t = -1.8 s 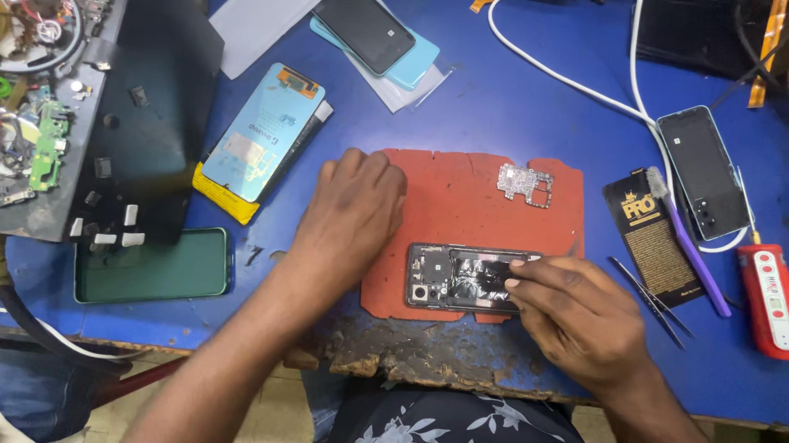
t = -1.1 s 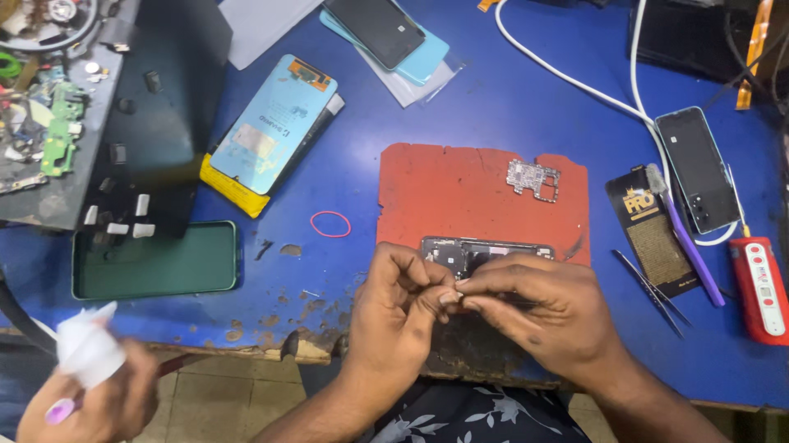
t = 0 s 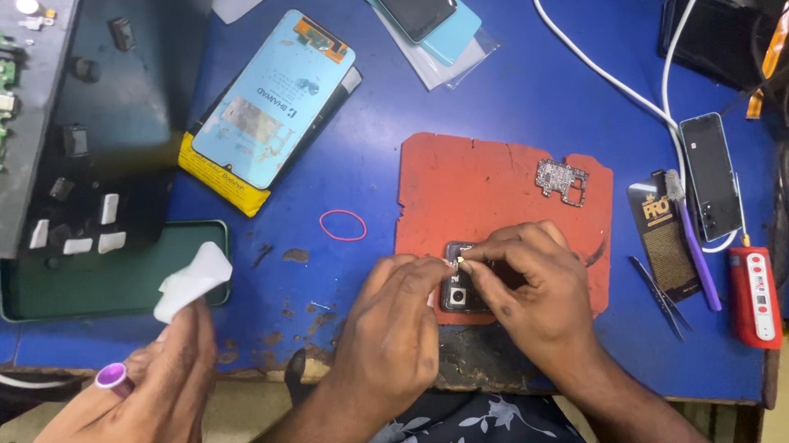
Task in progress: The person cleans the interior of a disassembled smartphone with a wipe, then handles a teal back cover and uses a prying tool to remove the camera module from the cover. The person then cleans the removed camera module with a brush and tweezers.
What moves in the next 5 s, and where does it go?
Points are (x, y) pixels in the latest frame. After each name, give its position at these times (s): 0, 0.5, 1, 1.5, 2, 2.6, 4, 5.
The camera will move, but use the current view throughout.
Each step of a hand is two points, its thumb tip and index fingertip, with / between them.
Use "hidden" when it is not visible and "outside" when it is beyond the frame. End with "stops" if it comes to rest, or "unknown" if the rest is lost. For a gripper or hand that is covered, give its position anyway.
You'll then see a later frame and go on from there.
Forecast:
disassembled black smartphone: (475, 281) (480, 294) (482, 294) (492, 295) (508, 291) (528, 273) (532, 286) (534, 289)
white cleaning wipe: (194, 282) (194, 282) (194, 282) (194, 282) (194, 282) (207, 402) (501, 329) (503, 324)
tiny phone component: (459, 261) (469, 278) (481, 281) (497, 278) hidden hidden hidden hidden
left hand: (425, 303)/(444, 268) (434, 325)/(454, 289) (468, 313)/(471, 290) (458, 321)/(475, 287) (446, 360)/(467, 342) (190, 442)/(180, 434) (480, 353)/(501, 278) (479, 347)/(498, 267)
right hand: (476, 273)/(475, 258) (483, 288)/(483, 271) (497, 293)/(497, 279) (523, 300)/(508, 276) (560, 306)/(543, 282) (582, 361)/(577, 340) (527, 368)/(512, 334) (526, 363)/(510, 328)

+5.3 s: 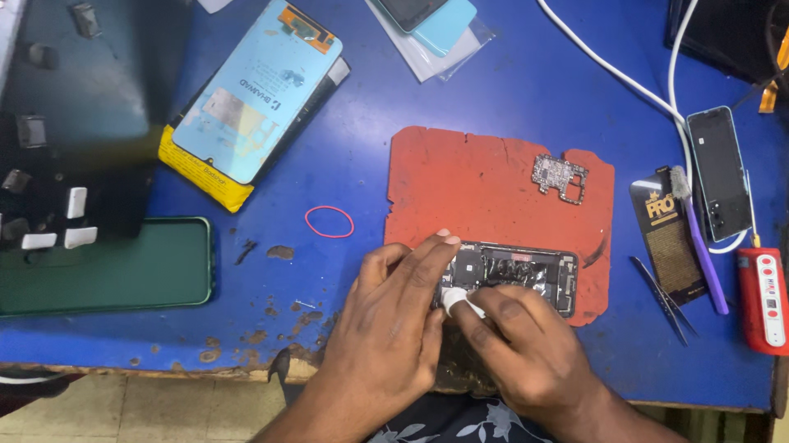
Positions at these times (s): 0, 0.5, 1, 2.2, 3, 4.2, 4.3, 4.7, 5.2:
disassembled black smartphone: (509, 277) (509, 278) (511, 278) (508, 278) (508, 278) (508, 283) (508, 283) (512, 286) (535, 293)
white cleaning wipe: (459, 300) (459, 296) (460, 299) (473, 304) (475, 302) (485, 314) (484, 309) (508, 324) (672, 262)
left hand: (433, 317)/(450, 237) (434, 317)/(448, 237) (434, 315)/(449, 236) (440, 319)/(452, 238) (438, 319)/(449, 237) (441, 325)/(453, 242) (443, 325)/(453, 241) (445, 326)/(459, 243) (448, 324)/(480, 288)
right hand: (479, 338)/(464, 300) (474, 331)/(464, 295) (479, 334)/(466, 299) (491, 338)/(478, 303) (491, 335)/(479, 299) (501, 342)/(490, 307) (504, 339)/(491, 306) (526, 342)/(524, 316) (687, 275)/(700, 249)

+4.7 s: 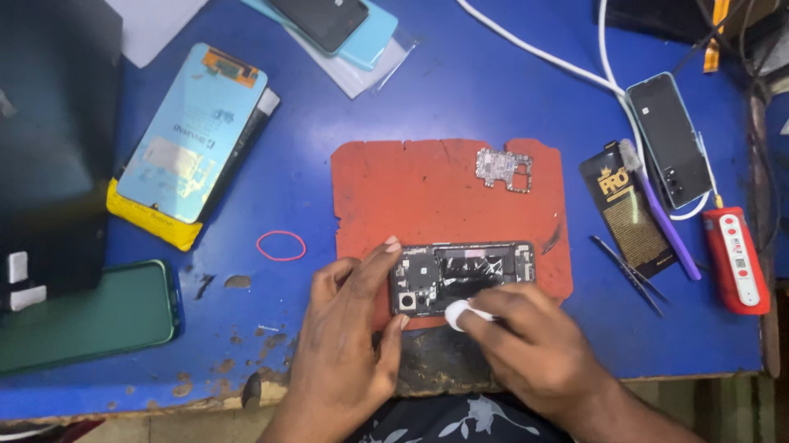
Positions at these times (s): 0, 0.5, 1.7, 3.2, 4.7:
disassembled black smartphone: (464, 278) (507, 295) (447, 303) (511, 322) (511, 322)
white cleaning wipe: (461, 315) (607, 232) (571, 244) stops
teal phone back cover: (669, 140) (669, 140) (669, 140) (669, 140) (596, 254)
back cover with black lining and red mark: (320, 20) (320, 20) outside (357, 55) (391, 71)
light blue back cover: (367, 39) (367, 39) outside outside outside
left hand: (397, 326)/(389, 247) (392, 324)/(409, 286) (364, 335)/(372, 304) (339, 304)/(352, 290) (573, 304)/(572, 245)
right hand: (475, 330)/(465, 306) (625, 244)/(631, 217) (339, 63)/outside (412, 156)/(414, 86) (728, 360)/outside

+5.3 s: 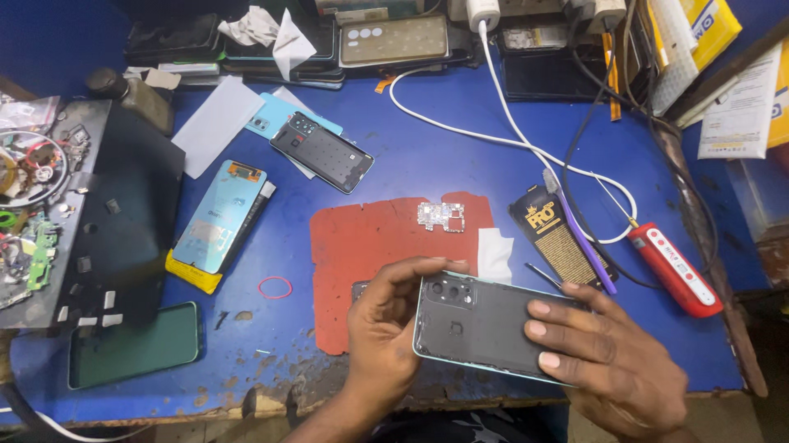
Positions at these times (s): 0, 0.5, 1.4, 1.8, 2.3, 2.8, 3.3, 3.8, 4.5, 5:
left hand: (447, 305)/(442, 265) (440, 311)/(437, 268) (475, 328)/(471, 304) (473, 328)/(470, 306) (461, 311)/(465, 275) (453, 314)/(458, 283) (461, 315)/(466, 283) (464, 314)/(469, 281) (469, 320)/(459, 306) (477, 327)/(462, 321)
right hand: (543, 366)/(550, 354) (540, 369)/(541, 356) (490, 320)/(504, 298) (489, 320)/(506, 298) (504, 307)/(502, 277) (497, 314)/(505, 288) (501, 318)/(515, 294) (507, 306)/(513, 283) (499, 319)/(504, 300) (497, 329)/(511, 316)

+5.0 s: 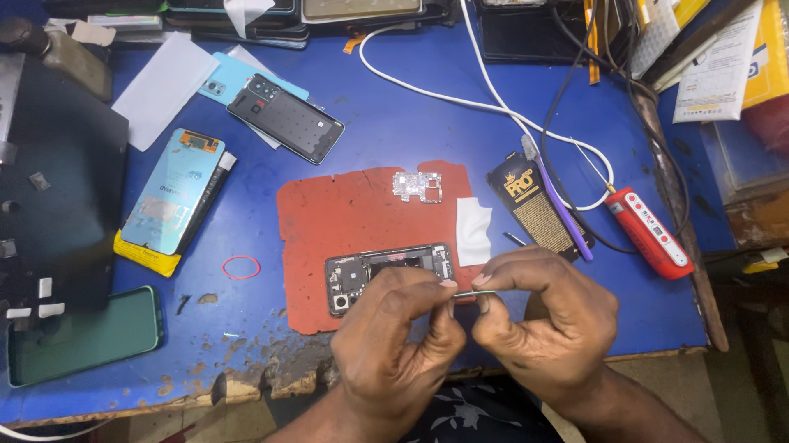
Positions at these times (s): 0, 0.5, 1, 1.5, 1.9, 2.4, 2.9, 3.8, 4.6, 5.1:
disassembled black smartphone: (382, 268) (382, 268) (382, 268) (382, 268) (349, 276) (412, 97) (412, 86) stops
teal phone back cover: (469, 294) (472, 297) (462, 256) (241, 309) (215, 306) (292, 265) (244, 263) (348, 265) (340, 266) (341, 270)
left hand: (458, 292)/(443, 287) (462, 295)/(444, 290) (387, 278)/(439, 255) (178, 310)/(260, 266) (133, 330)/(213, 252) (254, 286)/(278, 233) (255, 283)/(213, 225) (319, 298)/(305, 233) (340, 293)/(326, 239) (333, 295)/(329, 262)
right hand: (479, 294)/(493, 280) (473, 300)/(493, 282) (453, 352)/(443, 350) (433, 310)/(431, 234) (403, 327)/(386, 231) (430, 136)/(458, 64) (423, 126)/(448, 64) (521, 245)/(521, 234) (507, 200)/(525, 194) outside

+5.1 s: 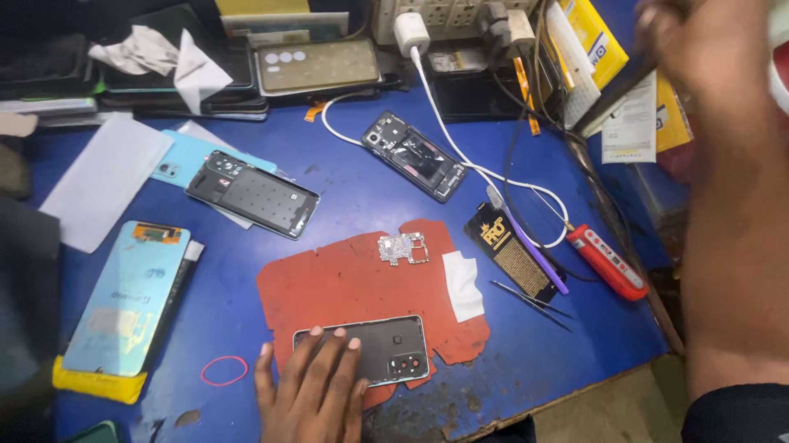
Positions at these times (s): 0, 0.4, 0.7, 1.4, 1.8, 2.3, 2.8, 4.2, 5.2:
black and gold PRO card: (510, 255) (510, 255) (510, 255) (528, 265) (505, 288) (477, 358) (481, 357) (490, 363) (491, 362)
left hand: (358, 382)/(351, 347) (361, 382)/(353, 348) (362, 386)/(356, 349) (373, 380)/(367, 339) (387, 381)/(367, 324) stops
right hand: (653, 16)/(644, 9) (622, 103)/(618, 97) (600, 132)/(605, 122) (510, 267)/(507, 214) (488, 264)/(484, 241) (436, 342)/(438, 320) (436, 342)/(441, 330) (436, 348)/(448, 337) (430, 349)/(440, 338)

